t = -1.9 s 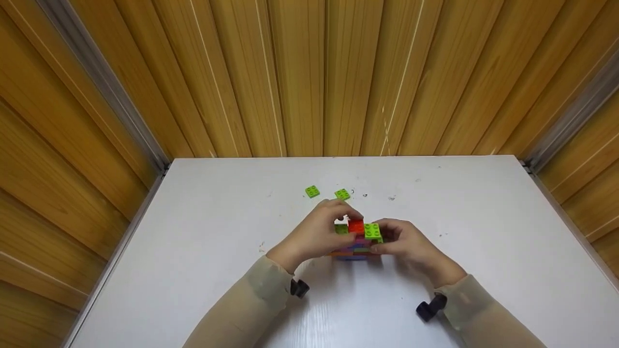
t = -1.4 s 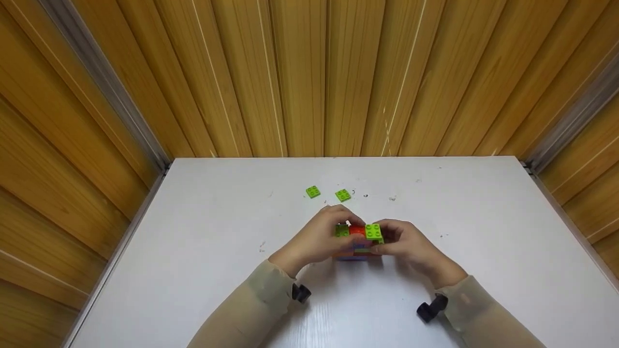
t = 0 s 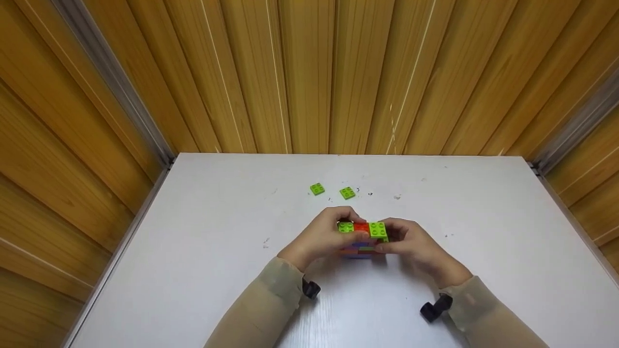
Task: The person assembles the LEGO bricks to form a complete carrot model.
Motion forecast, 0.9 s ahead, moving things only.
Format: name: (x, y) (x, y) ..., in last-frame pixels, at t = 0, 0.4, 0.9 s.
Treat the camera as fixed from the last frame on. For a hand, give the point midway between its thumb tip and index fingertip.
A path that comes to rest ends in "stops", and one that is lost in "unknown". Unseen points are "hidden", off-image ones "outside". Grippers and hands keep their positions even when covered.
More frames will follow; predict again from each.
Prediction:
left hand: (372, 236) (371, 236) (331, 196)

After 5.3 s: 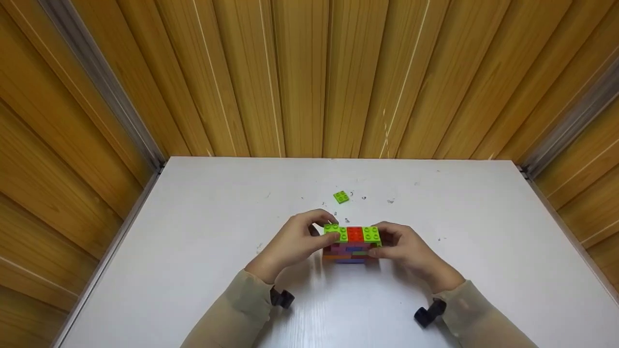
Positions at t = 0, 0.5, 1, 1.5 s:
left hand: (345, 234) (345, 235) (344, 239) (344, 249)

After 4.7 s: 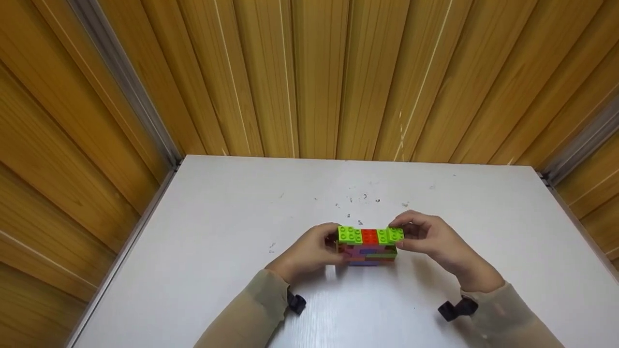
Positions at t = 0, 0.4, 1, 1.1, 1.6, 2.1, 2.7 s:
right hand: (398, 239) (395, 240) (394, 241) (393, 241) (394, 241) (393, 240) (395, 256)

